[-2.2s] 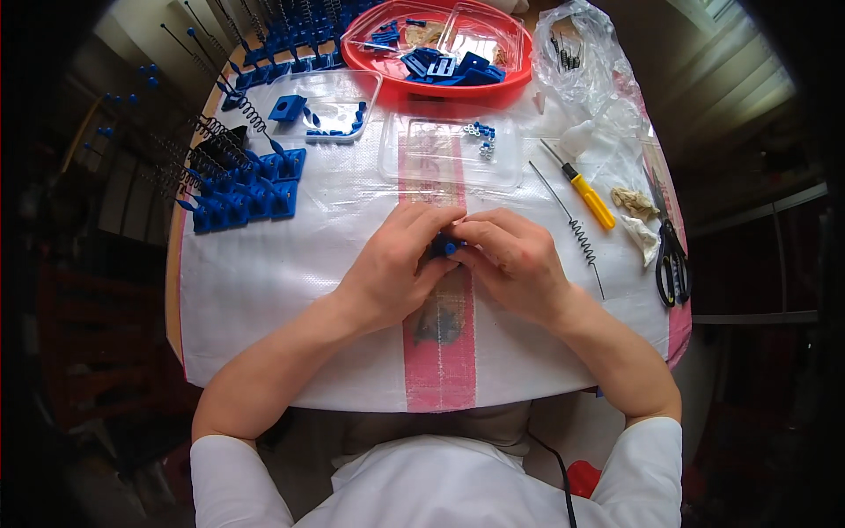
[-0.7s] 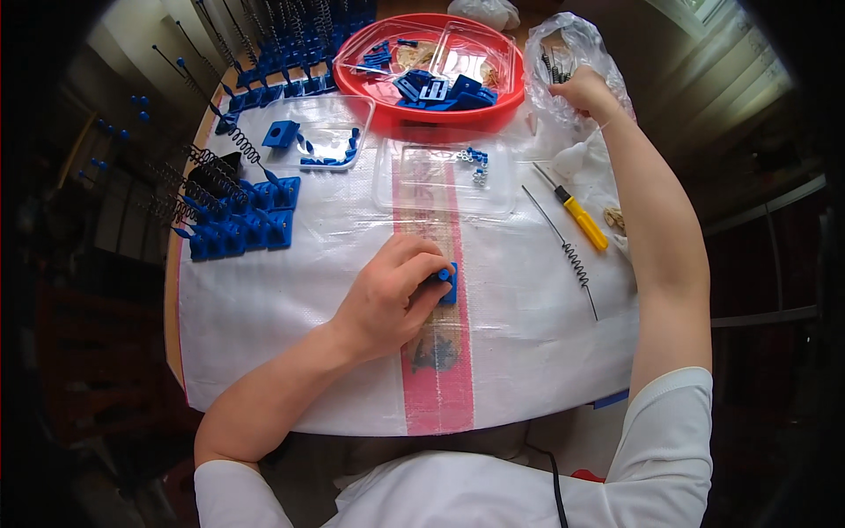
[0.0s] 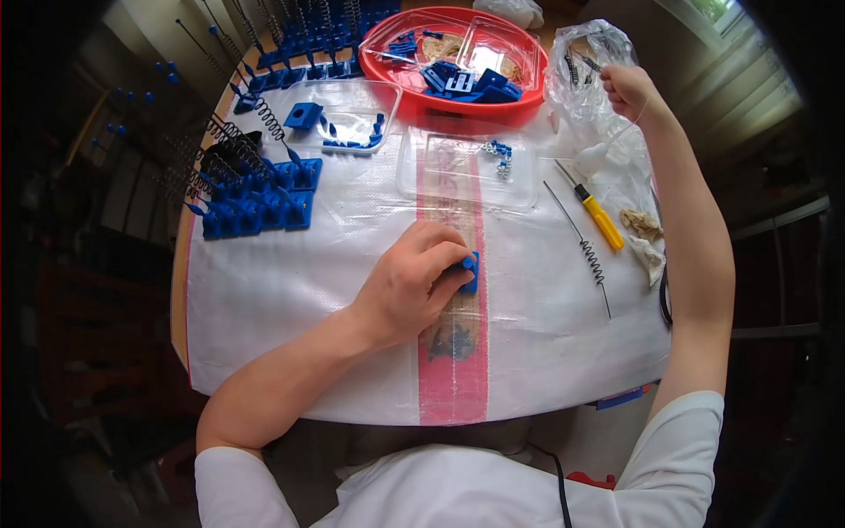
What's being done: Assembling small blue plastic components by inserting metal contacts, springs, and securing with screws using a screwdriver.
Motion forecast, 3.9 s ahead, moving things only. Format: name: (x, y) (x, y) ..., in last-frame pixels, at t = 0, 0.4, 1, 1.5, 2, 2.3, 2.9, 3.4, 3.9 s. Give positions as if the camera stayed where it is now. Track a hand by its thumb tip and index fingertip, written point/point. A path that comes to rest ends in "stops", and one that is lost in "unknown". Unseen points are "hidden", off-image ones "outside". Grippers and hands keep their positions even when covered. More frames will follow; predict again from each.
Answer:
black coiled spring rod: (594, 66) (747, 137) (477, 197) (475, 211) (422, 198) (359, 176) (337, 168) (338, 167) (348, 183)
small white glue bottle: (591, 157) (591, 157) (591, 157) (591, 157) (591, 157) (591, 157) (601, 157) (571, 185) (585, 193)
left hand: (462, 276)/(471, 258) (463, 283)/(473, 229) (438, 215)/(440, 187) (435, 207)/(435, 159) (420, 199)/(436, 179) (403, 177)/(418, 170) (380, 171)/(394, 167) (385, 177)/(403, 178) (402, 188)/(414, 186)
right hand: (603, 70)/(609, 78) (741, 166)/(733, 166) (506, 237)/(503, 243) (491, 259)/(487, 264) (538, 225)/(537, 246) (606, 162)/(627, 149) (595, 165)/(601, 161) (569, 204)/(566, 189) (585, 210)/(579, 197)

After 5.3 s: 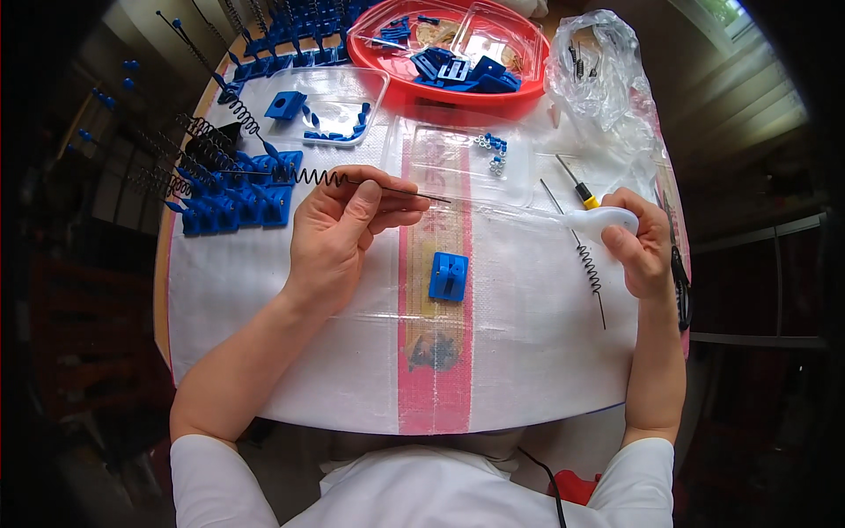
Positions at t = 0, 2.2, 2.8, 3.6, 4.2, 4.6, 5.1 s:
black coiled spring rod: (318, 177) hidden (313, 176) (320, 183) (307, 173) (310, 166) (323, 150)
small white glue bottle: (603, 222) (603, 225) (603, 225) (652, 164) (630, 154) (601, 158) (602, 159)
right hand: (604, 230)/(605, 231) (606, 233)/(603, 230) (607, 233)/(602, 230) (662, 170)/(648, 163) (622, 159)/(621, 153) (598, 167)/(609, 165) (603, 168)/(617, 159)

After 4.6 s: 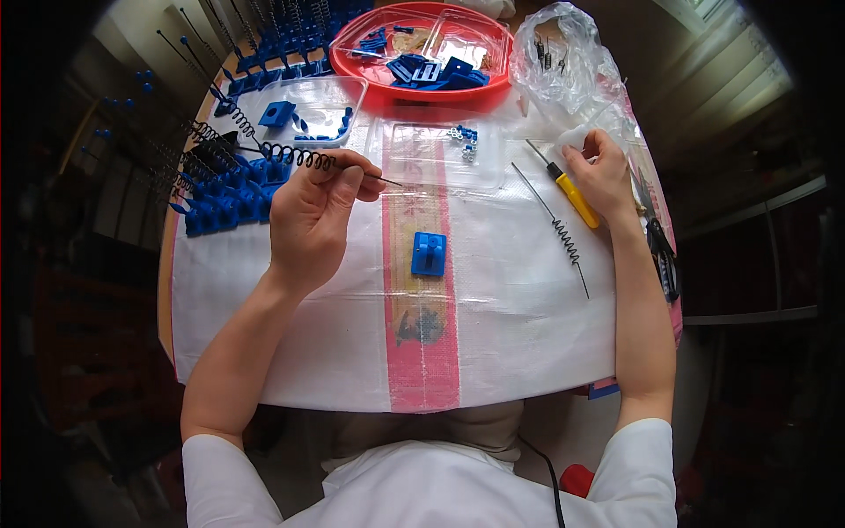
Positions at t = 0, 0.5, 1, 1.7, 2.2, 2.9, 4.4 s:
black coiled spring rod: (298, 157) (310, 144) (310, 140) (309, 136) (306, 130) (356, 40) (399, 23)
tiny blue plastic end cap: hidden hidden hidden hidden (456, 121) (447, 156) (458, 154)
left hand: (355, 172)/(369, 167) (359, 172)/(370, 168) (353, 172)/(367, 168) (353, 170)/(367, 165) (352, 166)/(364, 163) (395, 91)/(409, 88) (438, 89)/(454, 81)
right hand: (569, 149)/(580, 147) (572, 148)/(587, 139) (575, 125)/(576, 125) (466, 129)/(465, 124) (467, 127)/(462, 114) (454, 159)/(443, 149) (473, 155)/(453, 146)

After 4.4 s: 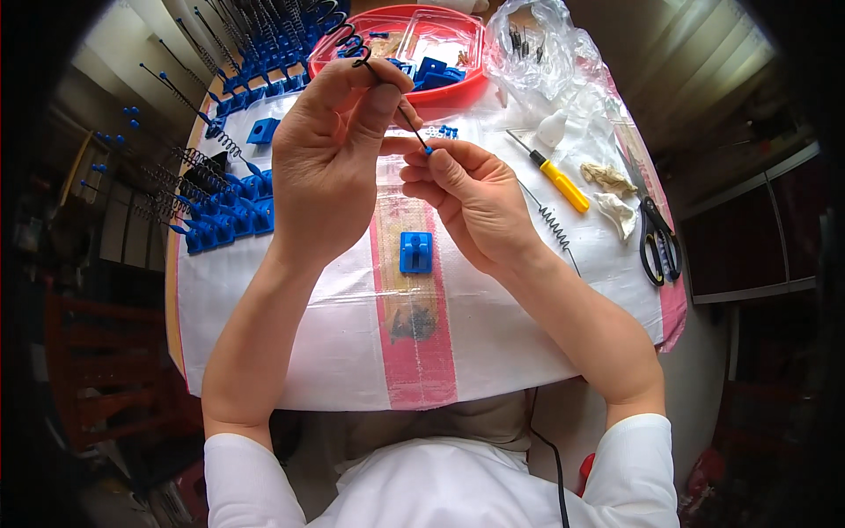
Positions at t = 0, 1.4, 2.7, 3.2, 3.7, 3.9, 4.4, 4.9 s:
black coiled spring rod: (346, 37) hidden (375, 45) stops

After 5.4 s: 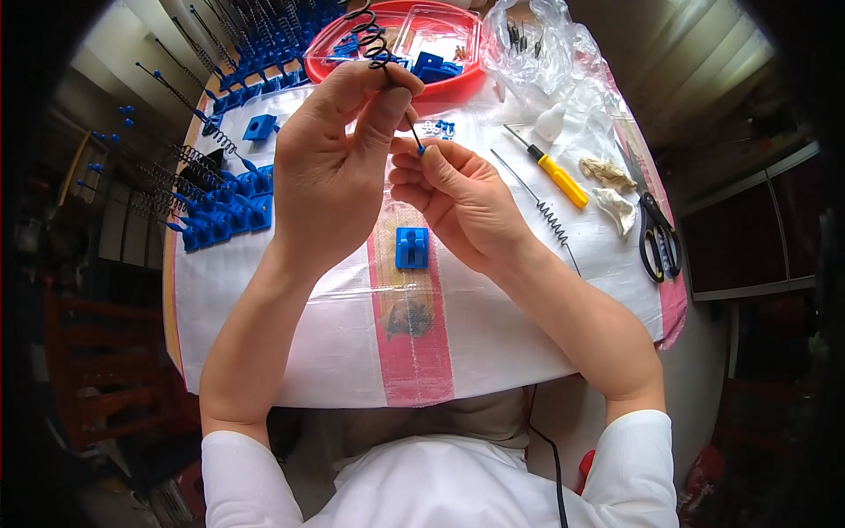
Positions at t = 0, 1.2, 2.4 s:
left hand: (405, 100)/(418, 87) (410, 107)/(420, 95) (420, 111)/(425, 104)

